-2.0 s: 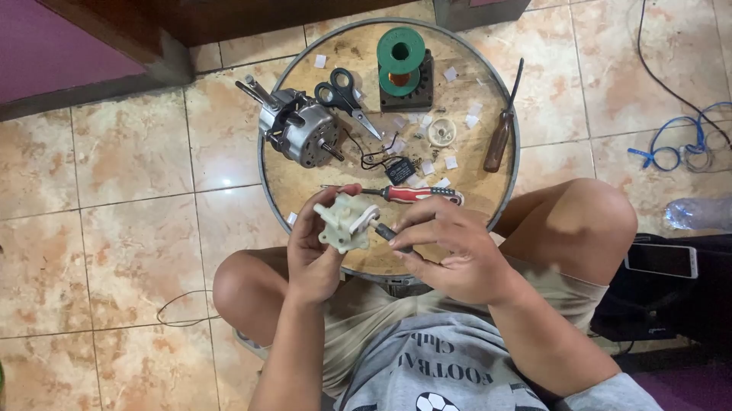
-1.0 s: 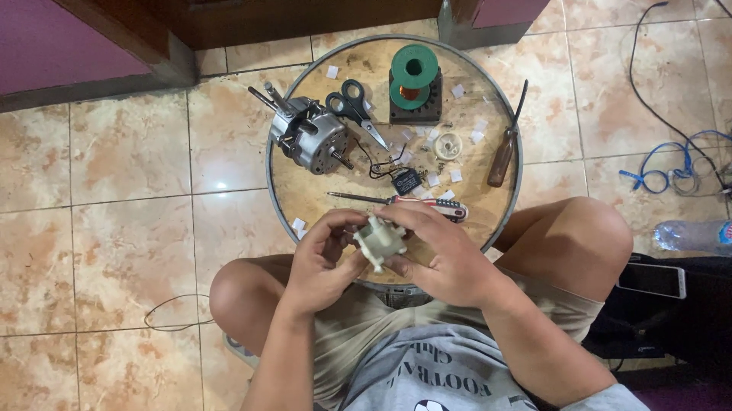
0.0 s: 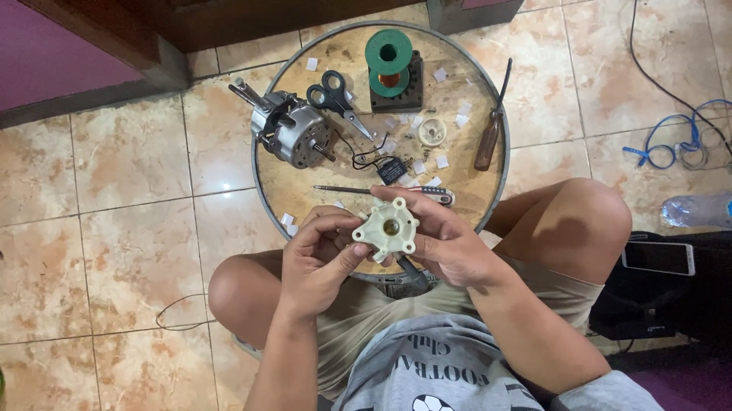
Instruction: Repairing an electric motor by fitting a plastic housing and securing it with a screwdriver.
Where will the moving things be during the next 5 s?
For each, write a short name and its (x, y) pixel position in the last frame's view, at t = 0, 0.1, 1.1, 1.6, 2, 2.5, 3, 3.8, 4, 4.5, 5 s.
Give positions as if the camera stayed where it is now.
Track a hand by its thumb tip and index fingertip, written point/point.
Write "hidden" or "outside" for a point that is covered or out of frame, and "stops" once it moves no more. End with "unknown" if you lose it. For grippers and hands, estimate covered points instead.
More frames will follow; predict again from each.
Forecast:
cream plastic gearbox housing: (389, 229) (389, 228) (331, 171) (342, 157) (342, 167) (343, 160) (328, 162) (337, 163) (337, 165) (334, 169) (329, 148)
silver electric fan motor: (293, 129) (293, 129) (281, 122) (286, 125) (295, 141) (294, 144) (307, 145) (320, 143) (321, 145) (318, 147) (313, 130)
left hand: (361, 244)/(355, 220) (361, 244)/(354, 219) (276, 137)/(232, 96) (306, 147)/(248, 99) (302, 157)/(254, 111) (269, 156)/(245, 108) (290, 167)/(274, 115) (314, 184)/(285, 114) (306, 189)/(289, 113) (307, 190)/(286, 115) (319, 169)/(280, 93)
right hand: (404, 240)/(381, 188) (402, 240)/(380, 188) (328, 190)/(343, 149) (338, 176)/(343, 134) (337, 187)/(346, 146) (345, 191)/(352, 133) (330, 201)/(338, 147) (341, 198)/(352, 146) (340, 202)/(354, 149) (335, 213)/(348, 152) (329, 189)/(344, 117)

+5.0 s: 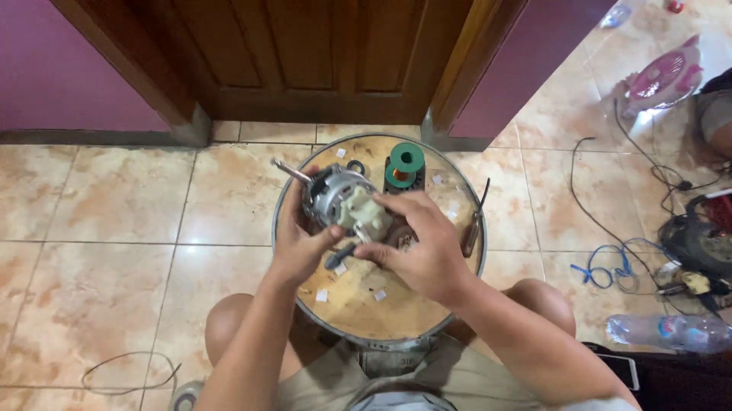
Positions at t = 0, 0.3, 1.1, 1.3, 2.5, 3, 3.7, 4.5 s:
cream plastic gearbox housing: (365, 215) (369, 198) (387, 194) (382, 196) (375, 201) (373, 208) (353, 213) (337, 206)
left hand: (346, 231)/(314, 164) (356, 218)/(318, 154) (370, 225)/(307, 154) (367, 225)/(308, 158) (363, 226)/(300, 160) (365, 236)/(292, 167) (330, 224)/(295, 169) (318, 206)/(304, 168)
right hand: (359, 249)/(380, 192) (369, 232)/(382, 171) (390, 223)/(399, 166) (385, 230)/(392, 173) (379, 235)/(384, 175) (376, 238)/(376, 179) (373, 242)/(389, 176) (370, 209)/(371, 174)

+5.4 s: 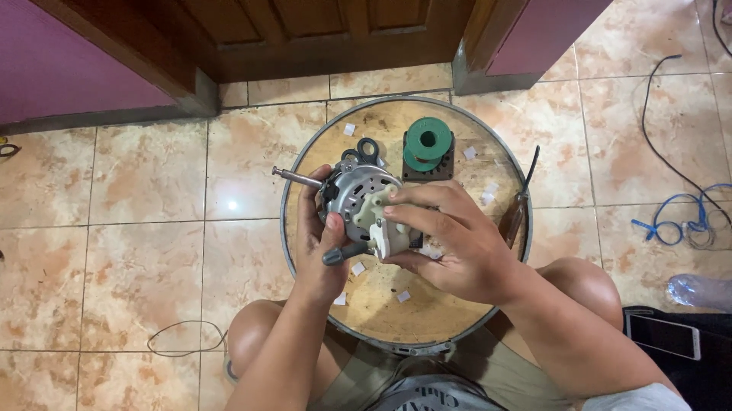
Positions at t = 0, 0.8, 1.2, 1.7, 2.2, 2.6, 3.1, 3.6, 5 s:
cream plastic gearbox housing: (382, 223) (415, 202) (422, 193) (424, 197) (425, 190) (418, 194) (413, 197) (415, 195) (386, 232)
silver electric fan motor: (358, 198) (351, 199) (352, 200) (354, 201) (353, 200) (347, 200) (347, 201) (341, 194) (335, 203)
left hand: (331, 218)/(328, 172) (323, 215)/(307, 173) (325, 215)/(311, 172) (325, 218)/(314, 175) (322, 218)/(309, 174) (329, 228)/(299, 181) (342, 228)/(300, 182) (334, 218)/(291, 181) (355, 244)/(295, 208)
right hand: (385, 257)/(390, 213) (419, 231)/(423, 170) (458, 188)/(425, 165) (461, 186)/(419, 175) (457, 194)/(438, 159) (445, 196)/(437, 166) (422, 209)/(428, 167) (431, 201)/(425, 165) (381, 258)/(421, 208)

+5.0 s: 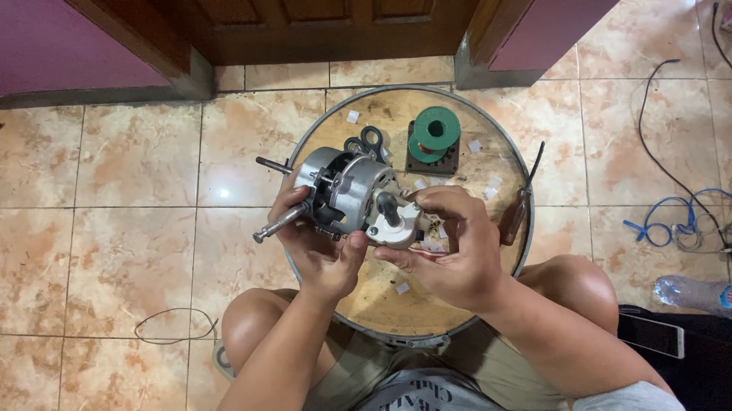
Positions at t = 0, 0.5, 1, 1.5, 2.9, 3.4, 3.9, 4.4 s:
cream plastic gearbox housing: (392, 221) (360, 226) (366, 228) (362, 240) (337, 246) (338, 229) (367, 218) (394, 203)
silver electric fan motor: (342, 191) (347, 189) (354, 190) (352, 192) (360, 199) (356, 195) (357, 185) (353, 186)
left hand: (361, 233)/(300, 194) (339, 270)/(296, 176) (340, 267)/(308, 170) (331, 278)/(305, 170) (284, 243)/(345, 201) (290, 225)/(352, 189) (332, 221)/(324, 168) (332, 202)/(320, 163)
right hand: (386, 248)/(431, 198) (364, 271)/(385, 220) (365, 262)/(385, 211) (361, 276)/(393, 228) (376, 245)/(385, 203) (376, 255)/(378, 196) (379, 236)/(359, 212) (404, 228)/(405, 182)

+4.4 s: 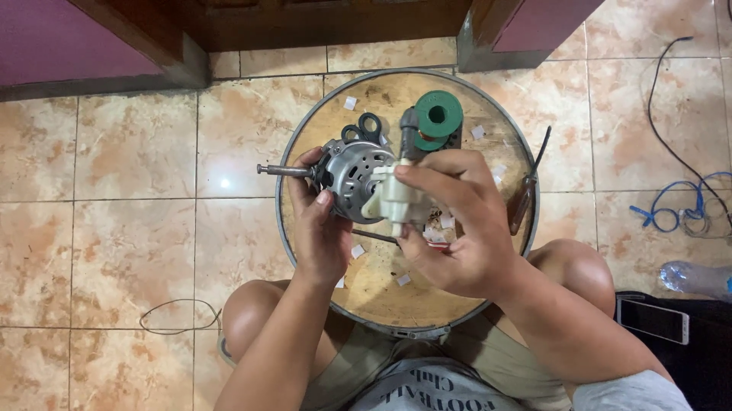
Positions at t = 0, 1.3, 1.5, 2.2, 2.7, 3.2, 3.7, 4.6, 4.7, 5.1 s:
cream plastic gearbox housing: (395, 196) (416, 185) (434, 173) (422, 177) (417, 180) (417, 182) (417, 177) (416, 188) (412, 192) (437, 180)
silver electric fan motor: (351, 178) (334, 179) (332, 178) (332, 179) (332, 179) (336, 180) stops
left hand: (329, 195)/(317, 154) (297, 203)/(288, 157) (294, 202)/(285, 157) (296, 205)/(283, 158) (294, 204)/(282, 157) (296, 205)/(290, 158) (300, 204)/(293, 156) (312, 206)/(290, 160) stops
right hand: (405, 223)/(405, 174) (456, 187)/(415, 145) (486, 165)/(423, 132) (464, 169)/(422, 137) (454, 177)/(421, 142) (453, 181)/(422, 143) (456, 183)/(425, 139) (427, 208)/(433, 164) (417, 215)/(429, 171) (468, 172)/(439, 144)

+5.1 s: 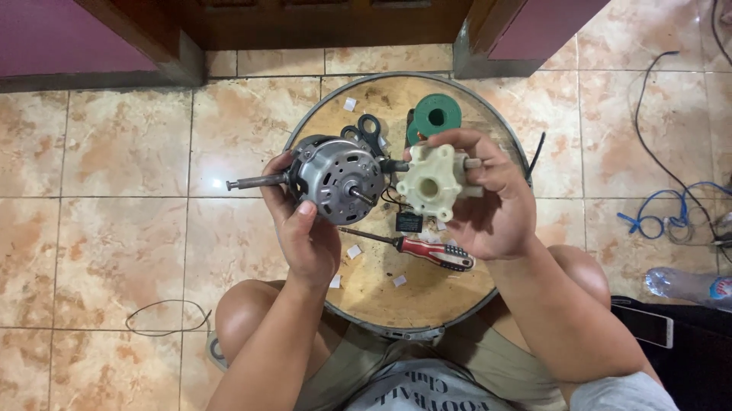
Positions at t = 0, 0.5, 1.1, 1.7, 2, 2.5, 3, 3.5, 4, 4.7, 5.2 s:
cream plastic gearbox housing: (435, 180) (441, 175) (423, 184) (419, 177) (417, 176) (420, 177) (409, 184) (400, 189) (384, 189) (383, 202) (388, 199)
left hand: (309, 203)/(289, 157) (308, 206)/(287, 159) (310, 204)/(286, 158) (310, 200)/(289, 158) (313, 188)/(294, 144) (292, 178)/(303, 137) (323, 184)/(317, 142) (327, 181)/(310, 138) (340, 191)/(310, 147) (337, 200)/(317, 146) (330, 192)/(310, 144)
right hand: (466, 173)/(438, 145) (478, 167)/(443, 141) (448, 187)/(427, 156) (438, 181)/(429, 147) (430, 187)/(425, 149) (435, 188)/(431, 150) (418, 206)/(421, 165) (411, 216)/(412, 174) (388, 209)/(393, 169) (375, 225)/(389, 184) (390, 224)/(404, 183)

